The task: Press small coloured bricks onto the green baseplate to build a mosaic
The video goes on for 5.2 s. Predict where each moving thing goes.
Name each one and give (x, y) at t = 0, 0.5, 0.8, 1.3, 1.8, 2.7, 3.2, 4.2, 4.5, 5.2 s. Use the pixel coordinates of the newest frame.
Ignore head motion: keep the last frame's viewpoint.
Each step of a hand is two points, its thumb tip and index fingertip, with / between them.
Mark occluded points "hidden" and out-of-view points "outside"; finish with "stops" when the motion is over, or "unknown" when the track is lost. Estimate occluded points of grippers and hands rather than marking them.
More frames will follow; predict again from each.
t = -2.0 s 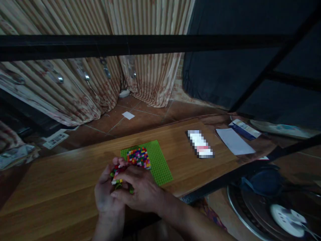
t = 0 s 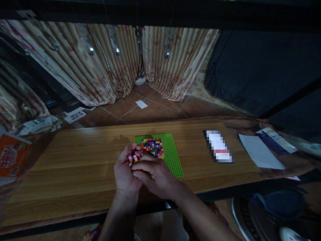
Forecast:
handful of small coloured bricks: (133, 158) (132, 159) (130, 159) (126, 161) (129, 160) (135, 158) (136, 158) (132, 160) (136, 162) (140, 164)
small lime-yellow brick: hidden hidden hidden (165, 142) (152, 139) (141, 141) (141, 141) hidden hidden hidden
left hand: (130, 147)/(136, 147) (128, 149)/(133, 147) (128, 148)/(131, 148) (125, 150)/(127, 150) (129, 149)/(131, 150) (135, 146)/(139, 144) (135, 145)/(140, 142) (128, 145)/(137, 147) (136, 145)/(140, 149) (149, 150)/(147, 155)
right hand: (135, 173)/(130, 177) (134, 173)/(130, 176) (132, 177)/(127, 181) (166, 143)/(163, 140) (156, 141)/(151, 139) (144, 140)/(138, 141) (143, 141)/(138, 142) (133, 160)/(128, 152) (138, 155)/(133, 155) (146, 150)/(143, 149)

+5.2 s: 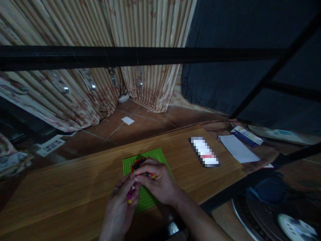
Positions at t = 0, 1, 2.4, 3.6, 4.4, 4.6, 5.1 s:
handful of small coloured bricks: (131, 195) (125, 190) (118, 191) (100, 197) (104, 195) (104, 194) (111, 192)
small pale pink brick: (135, 178) (148, 159) (140, 159) hidden hidden hidden (139, 157)
small orange brick: hidden (128, 172) (120, 174) (100, 179) (105, 177) (106, 177) (113, 175)
left hand: (138, 177)/(137, 181) (130, 175)/(130, 177) (120, 174)/(125, 176) (97, 178)/(106, 179) (102, 176)/(110, 178) (102, 175)/(110, 177) (110, 175)/(117, 176)
right hand: (135, 177)/(132, 178) (149, 160)/(145, 159) (141, 159)/(140, 158) (135, 163)/(135, 164) (136, 160)/(137, 160) (138, 155)/(140, 156) (136, 158)/(139, 154)

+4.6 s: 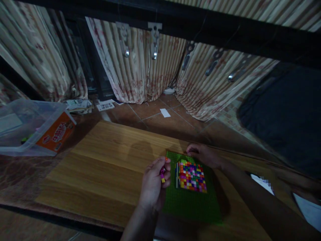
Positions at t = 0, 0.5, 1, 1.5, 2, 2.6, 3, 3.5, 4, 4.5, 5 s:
handful of small coloured bricks: (163, 175) (170, 178) (172, 178) (172, 178) (172, 178) (178, 180) (181, 184) (183, 187) (177, 180) stops
small pale pink brick: hidden (200, 159) (193, 159) (188, 160) hidden hidden hidden hidden hidden hidden hidden
small orange brick: (168, 160) (174, 162) (177, 162) (177, 163) (177, 163) (182, 164) (187, 167) (190, 169) (211, 161) (200, 163) (191, 161)
left hand: (168, 157)/(169, 163) (175, 162)/(175, 165) (178, 162)/(178, 165) (177, 162)/(178, 166) (178, 162)/(178, 166) (184, 164)/(184, 168) (190, 166)/(186, 176) (192, 168)/(189, 177) (185, 164)/(184, 168) stops
right hand: (188, 154)/(188, 155) (199, 160)/(198, 156) (195, 162)/(191, 156) (190, 161)/(187, 150) (189, 161)/(183, 150) (195, 164)/(191, 157) (189, 169)/(184, 169) (193, 171)/(189, 172) (213, 161)/(211, 159) (201, 161)/(194, 158) (195, 163)/(188, 150)

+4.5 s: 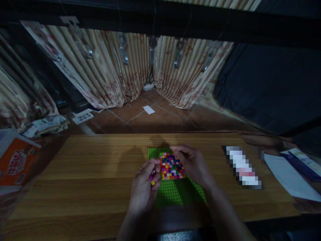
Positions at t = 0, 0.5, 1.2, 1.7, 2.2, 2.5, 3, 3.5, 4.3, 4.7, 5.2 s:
handful of small coloured bricks: (152, 177) (151, 178) (151, 178) (150, 179) (150, 179) (150, 179) (150, 179) (149, 179) (159, 181) (161, 181) (167, 182)
small orange brick: (175, 153) (167, 154) (167, 155) hidden hidden hidden hidden hidden hidden hidden hidden
left hand: (157, 159)/(159, 163) (156, 160)/(158, 164) (156, 161)/(158, 163) (155, 161)/(157, 164) (155, 160)/(158, 164) (154, 160)/(158, 163) (154, 160)/(157, 163) (153, 160)/(157, 163) (166, 163)/(164, 172) (167, 163)/(164, 172) (175, 164)/(168, 172)
right hand: (175, 151)/(169, 150) (171, 154)/(162, 144) (169, 155)/(164, 144) (168, 152)/(165, 146) (168, 152)/(165, 148) (168, 152)/(163, 150) (166, 149)/(162, 150) (162, 153)/(161, 156) (162, 162)/(157, 162) (167, 162)/(163, 165) (172, 165)/(171, 168)

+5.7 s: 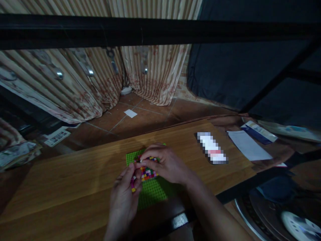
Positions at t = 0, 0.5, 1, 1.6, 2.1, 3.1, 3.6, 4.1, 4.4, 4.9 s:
handful of small coloured bricks: (134, 183) (125, 182) (123, 183) (125, 183) (126, 182) (126, 181) (125, 185) (123, 188) (122, 184) (125, 185)
small white brick: (140, 161) (144, 154) (143, 156) (143, 156) (143, 156) hidden hidden hidden hidden hidden
left hand: (138, 164)/(140, 169) (123, 166)/(130, 167) (121, 167)/(129, 168) (123, 166)/(130, 167) (126, 168)/(133, 166) (124, 168)/(132, 166) (120, 169)/(124, 168) (121, 168)/(125, 167) (118, 166)/(124, 171) (125, 167)/(128, 174)
right hand: (143, 162)/(141, 165) (143, 156)/(143, 154) (142, 157)/(142, 157) (143, 157)/(141, 158) (143, 156)/(142, 157) (141, 155)/(137, 154) (119, 190)/(117, 192) (120, 184)/(114, 188) (127, 172)/(120, 170) (130, 170)/(124, 166)

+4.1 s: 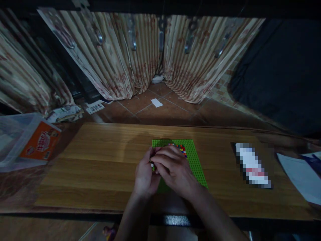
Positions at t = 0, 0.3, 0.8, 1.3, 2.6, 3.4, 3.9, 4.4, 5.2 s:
handful of small coloured bricks: (153, 167) (154, 163) (159, 165) hidden (159, 161) (159, 162) stops
small yellow brick: hidden hidden (164, 151) (164, 154) (177, 143) stops
left hand: (154, 148)/(159, 150) (154, 146)/(158, 152) (163, 149)/(162, 156) (165, 151)/(163, 159) (163, 151)/(164, 154) (163, 150)/(164, 155) (164, 151)/(163, 154) stops
right hand: (155, 162)/(149, 164) (164, 155)/(158, 150) (166, 153)/(161, 148) (166, 154)/(162, 155) (179, 144)/(177, 143) (177, 145)/(174, 144) stops

